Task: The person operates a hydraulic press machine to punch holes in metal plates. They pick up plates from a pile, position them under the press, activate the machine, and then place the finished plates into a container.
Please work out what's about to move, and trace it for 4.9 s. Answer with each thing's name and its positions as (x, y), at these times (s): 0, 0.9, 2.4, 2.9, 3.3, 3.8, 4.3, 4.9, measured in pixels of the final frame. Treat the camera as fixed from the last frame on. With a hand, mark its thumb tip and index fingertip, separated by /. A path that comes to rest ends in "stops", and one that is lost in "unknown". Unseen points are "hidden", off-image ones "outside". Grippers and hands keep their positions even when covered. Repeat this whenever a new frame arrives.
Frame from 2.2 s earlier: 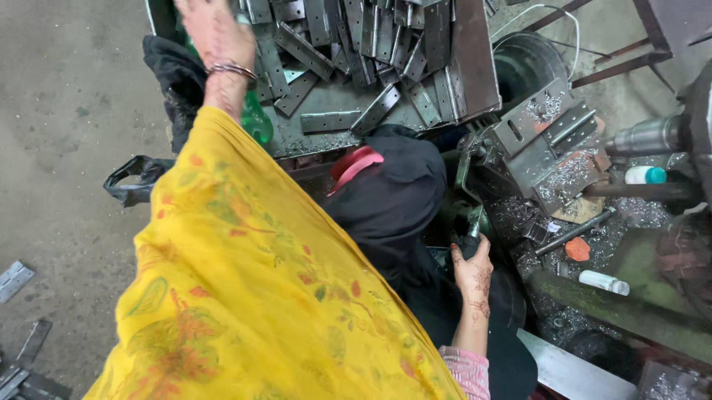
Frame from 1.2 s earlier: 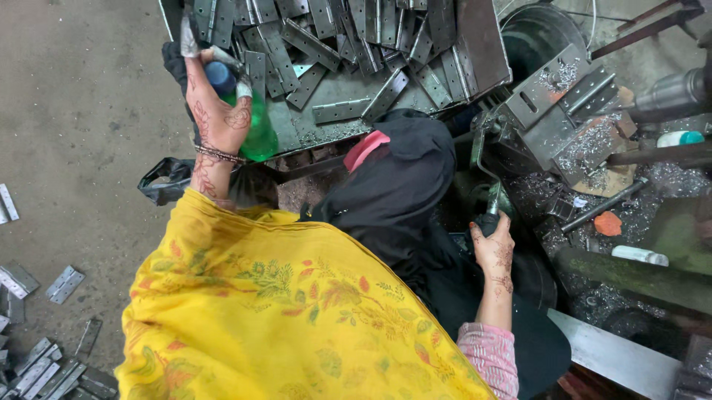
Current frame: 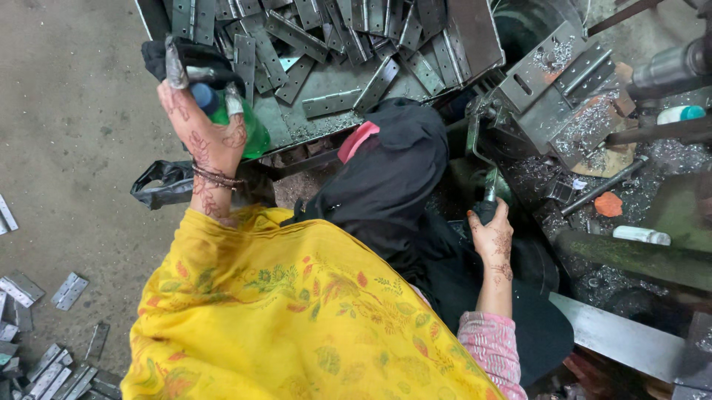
green plastic bottle: (236, 122) (448, 29) stops
steel hinge plate: (376, 86) (379, 71) (513, 91) (542, 107) (552, 101) (556, 92) (560, 90) (562, 89)
steel hinge plate: (585, 73) (585, 73) (585, 73) (585, 73) (585, 73) (601, 51) (603, 48) hidden
bent machine lever with black grip: (486, 208) (474, 205) (477, 196) (483, 198) (483, 201) (473, 200) (470, 203) (464, 204)
left hand: (232, 95)/(170, 68) (374, 95)/(370, 70) (507, 69)/(523, 30) (508, 127)/(515, 118) (514, 119)/(518, 115) (519, 116)/(520, 109) (526, 118)/(527, 108) (526, 119)/(527, 110)
right hand: (469, 212)/(497, 196) (460, 211)/(487, 194) (462, 206)/(492, 189) (469, 206)/(500, 189) (467, 210)/(495, 195) (459, 204)/(489, 190) (456, 206)/(486, 192) (453, 207)/(482, 195)

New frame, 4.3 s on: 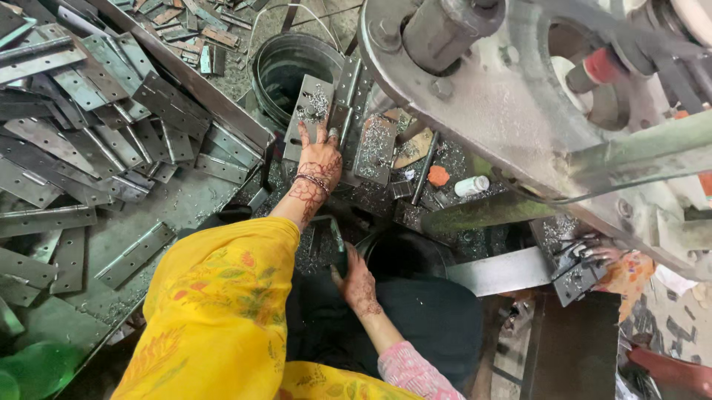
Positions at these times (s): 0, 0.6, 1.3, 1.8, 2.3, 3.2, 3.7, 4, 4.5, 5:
steel hinge plate: (345, 130) (346, 128) (347, 117) (348, 117) (347, 118) (348, 106) (341, 148) (339, 155) (339, 153) (348, 161)
left hand: (335, 164)/(332, 153) (336, 165)/(334, 154) (335, 148)/(336, 139) (335, 149)/(337, 134) (334, 151)/(337, 137) (331, 139)/(333, 128) (321, 186)/(322, 177) (323, 185)/(328, 172) (330, 178)/(330, 165) (334, 163)/(335, 148)

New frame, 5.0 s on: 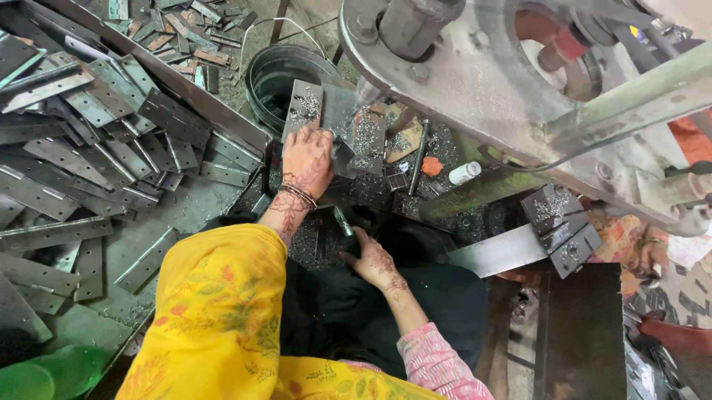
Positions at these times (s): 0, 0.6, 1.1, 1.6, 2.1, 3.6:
steel hinge plate: (339, 153) (347, 168) (334, 158) (332, 152) (333, 140) (334, 129)
bent machine lever with black grip: (352, 242) (345, 242) (344, 253) (344, 261) (351, 252) (341, 264)
left hand: (326, 157)/(326, 143) (307, 145)/(306, 126) (320, 185)/(325, 167) (321, 176)/(323, 169) (326, 167)/(322, 165) (328, 156)/(329, 153)
right hand: (343, 253)/(355, 224) (365, 191)/(370, 177) (339, 225)/(345, 188) (336, 272)/(352, 242) (345, 268)/(358, 237) (334, 275)/(348, 245)

